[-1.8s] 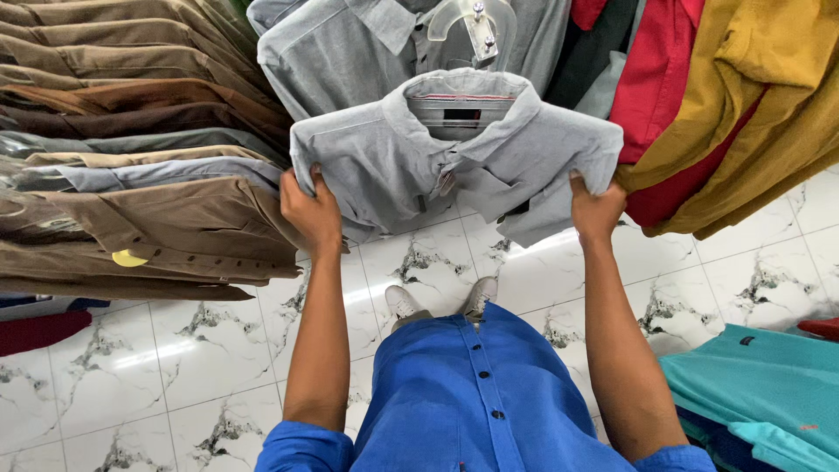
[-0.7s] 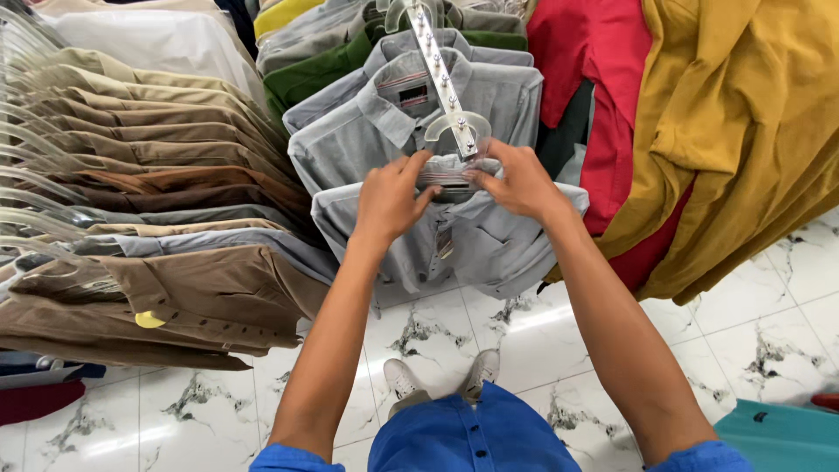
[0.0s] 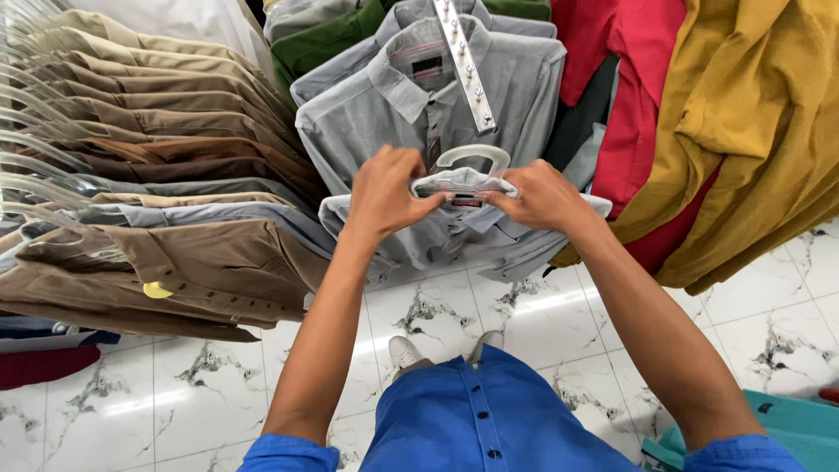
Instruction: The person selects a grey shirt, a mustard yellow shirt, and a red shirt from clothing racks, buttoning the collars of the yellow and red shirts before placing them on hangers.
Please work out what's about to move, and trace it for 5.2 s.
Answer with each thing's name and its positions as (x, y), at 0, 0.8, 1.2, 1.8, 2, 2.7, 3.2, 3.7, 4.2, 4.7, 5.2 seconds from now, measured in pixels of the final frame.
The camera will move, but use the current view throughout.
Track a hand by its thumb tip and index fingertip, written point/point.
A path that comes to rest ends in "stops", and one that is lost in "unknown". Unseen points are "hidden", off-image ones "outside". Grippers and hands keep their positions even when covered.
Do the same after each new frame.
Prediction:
grey shirt on a hanger: (461, 229) (452, 251) (448, 273) (426, 269) (430, 275) (487, 220) (452, 126) (442, 119) (437, 144) (436, 161) (435, 159)
left hand: (446, 193)/(417, 172) (390, 202)/(386, 189) (426, 251)/(422, 207) (384, 278)/(383, 274) (397, 275)/(395, 276) (425, 173)/(408, 154) (406, 98)/(385, 74) (377, 123)/(356, 107) (342, 193)/(315, 187) (380, 249)/(371, 256) (429, 321)/(426, 324)
right hand: (477, 193)/(504, 199) (497, 225)/(518, 238) (485, 247)/(512, 257) (534, 209)/(538, 194) (500, 237)/(502, 203) (522, 142)/(530, 135) (496, 56)/(508, 46) (512, 71)/(530, 59) (529, 119)/(533, 123) (519, 195)/(524, 199) (517, 287)/(514, 293)

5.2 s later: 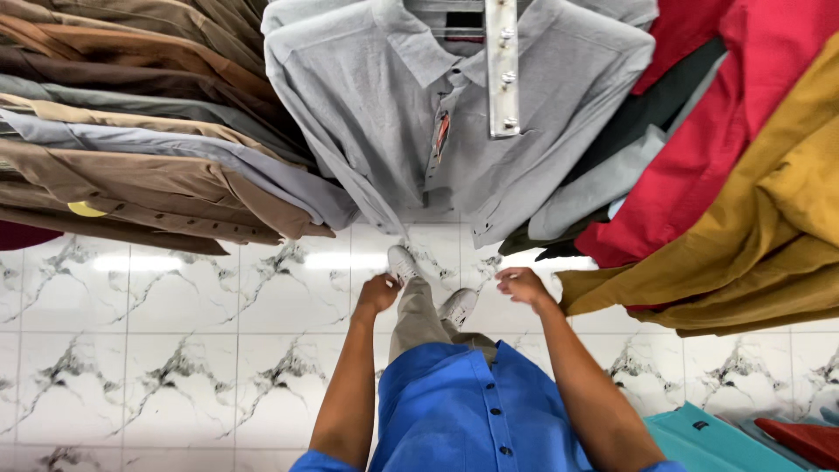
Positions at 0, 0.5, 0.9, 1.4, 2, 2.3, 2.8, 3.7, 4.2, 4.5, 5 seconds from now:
mustard yellow shirt: (773, 223) (773, 223) (773, 223) (773, 223) outside outside outside outside outside outside outside
left hand: (399, 284)/(397, 285) (465, 284)/(469, 282) (567, 315)/(571, 318) (742, 382)/(733, 382) outside outside outside outside outside outside outside
right hand: (500, 275)/(495, 278) (519, 277)/(518, 282) (628, 324)/(622, 327) outside/(831, 351) outside outside outside outside outside outside outside

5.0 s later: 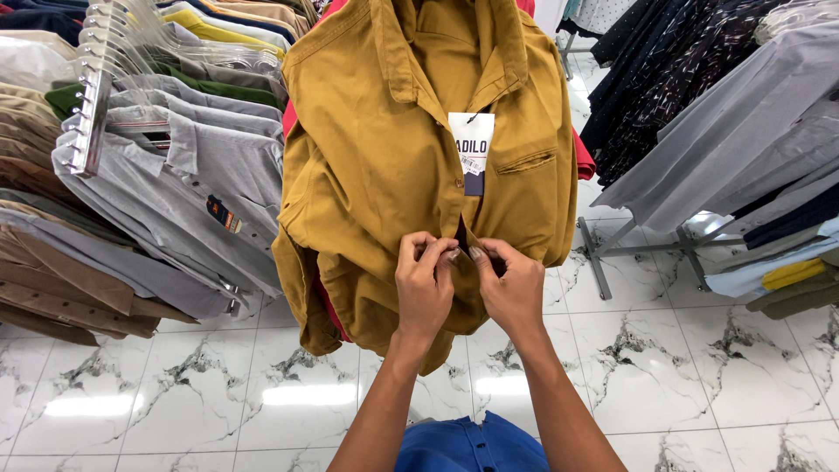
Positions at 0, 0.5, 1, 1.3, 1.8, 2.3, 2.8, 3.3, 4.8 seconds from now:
mustard yellow shirt: (429, 180) (430, 181) (430, 185) (430, 185) (430, 186) (429, 185) (429, 184) (430, 183) (431, 201)
left hand: (447, 246)/(453, 243) (457, 255)/(457, 248) (459, 250)/(465, 243) (465, 251)/(471, 240) (462, 251)/(465, 243) (461, 247)/(463, 239) (467, 243)/(466, 237) (464, 239)/(459, 234) (460, 296)/(458, 271)
right hand: (476, 248)/(473, 244) (482, 248)/(475, 238) (478, 246)/(481, 249) (476, 250)/(479, 251) (471, 252)/(475, 248) (482, 252)/(473, 247) (470, 256)/(473, 247) (473, 250)/(477, 242) (474, 318)/(466, 276)

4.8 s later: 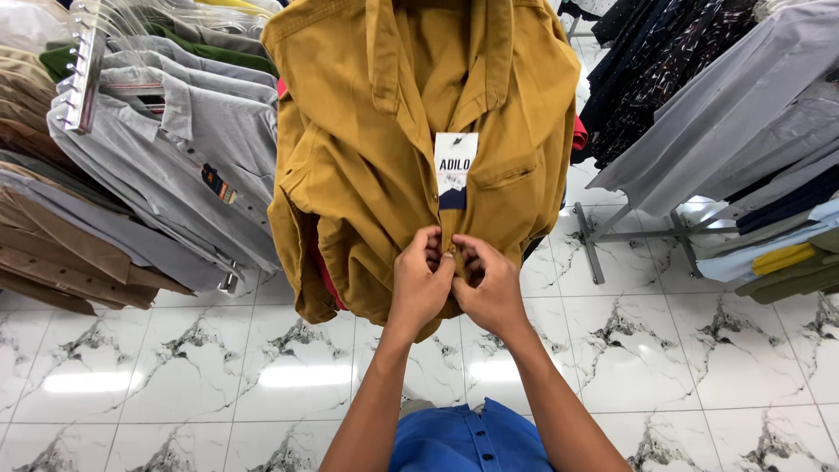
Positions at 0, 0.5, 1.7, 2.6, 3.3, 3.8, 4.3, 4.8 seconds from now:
mustard yellow shirt: (422, 164) (417, 157) (412, 153) (414, 153) (412, 150) stops
left hand: (447, 254)/(445, 230) (438, 200)/(429, 179) (402, 190)/(414, 191) (432, 190)/(434, 182) (443, 192)/(435, 179) (425, 181)/(429, 176) (426, 180)/(433, 181) (426, 177)/(425, 171)
right hand: (460, 277)/(453, 236) (455, 188)/(464, 147) (439, 182)/(446, 171) (443, 201)/(445, 196) (440, 198)/(435, 196) (440, 194)/(443, 180) (439, 183)/(440, 177) (444, 179)/(442, 177)

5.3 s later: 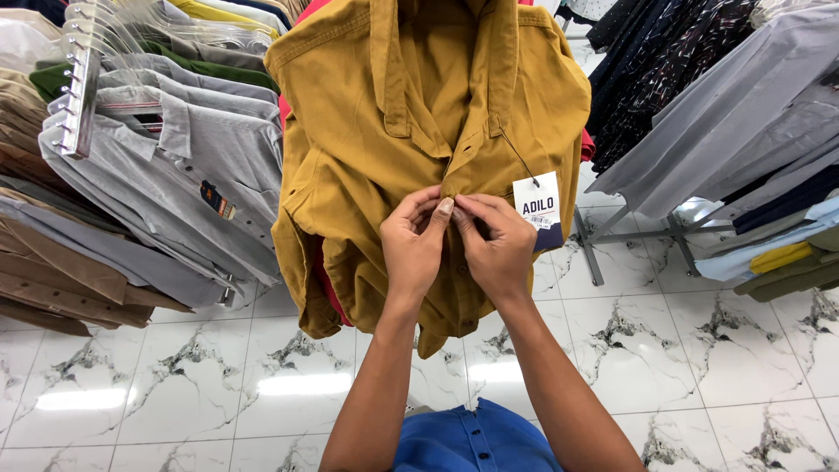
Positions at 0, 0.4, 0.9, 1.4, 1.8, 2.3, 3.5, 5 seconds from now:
mustard yellow shirt: (427, 168) (428, 169) (428, 171) (430, 171) (435, 171) (439, 186) (420, 186) (529, 200)
left hand: (448, 200)/(442, 186) (443, 198)/(438, 187) (448, 206)/(435, 189) (460, 216)/(452, 201) (424, 199)/(430, 177) (322, 25)/outside (286, 262)/(293, 251) outside
right hand: (454, 205)/(456, 197) (454, 203)/(455, 196) (465, 202)/(458, 200) (452, 230)/(452, 196) (471, 174)/(490, 152) (547, 67)/(537, 30) (324, 278)/(318, 287) outside

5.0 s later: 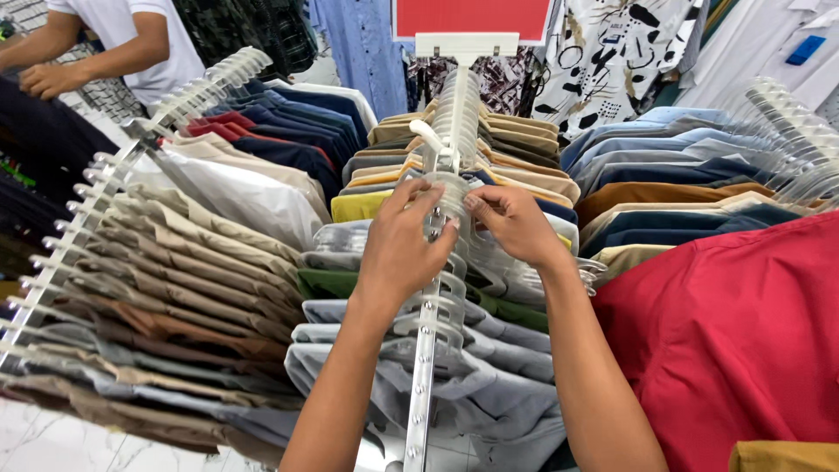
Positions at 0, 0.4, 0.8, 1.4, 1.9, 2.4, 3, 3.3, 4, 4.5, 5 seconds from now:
mustard yellow shirt: (793, 459) (793, 459) (793, 459) (793, 459) (793, 459) (793, 459) (675, 418) (669, 425) outside outside outside
clear plastic hanger: (472, 260) (524, 210) (600, 205) outside outside outside outside outside outside outside outside
left hand: (453, 227)/(443, 191) (453, 227)/(442, 187) (502, 204)/(494, 147) (634, 302)/(656, 224) outside outside outside outside outside outside outside
right hand: (469, 196)/(457, 208) (481, 150)/(478, 159) (563, 119)/(552, 130) outside/(828, 227) outside outside outside outside outside outside outside

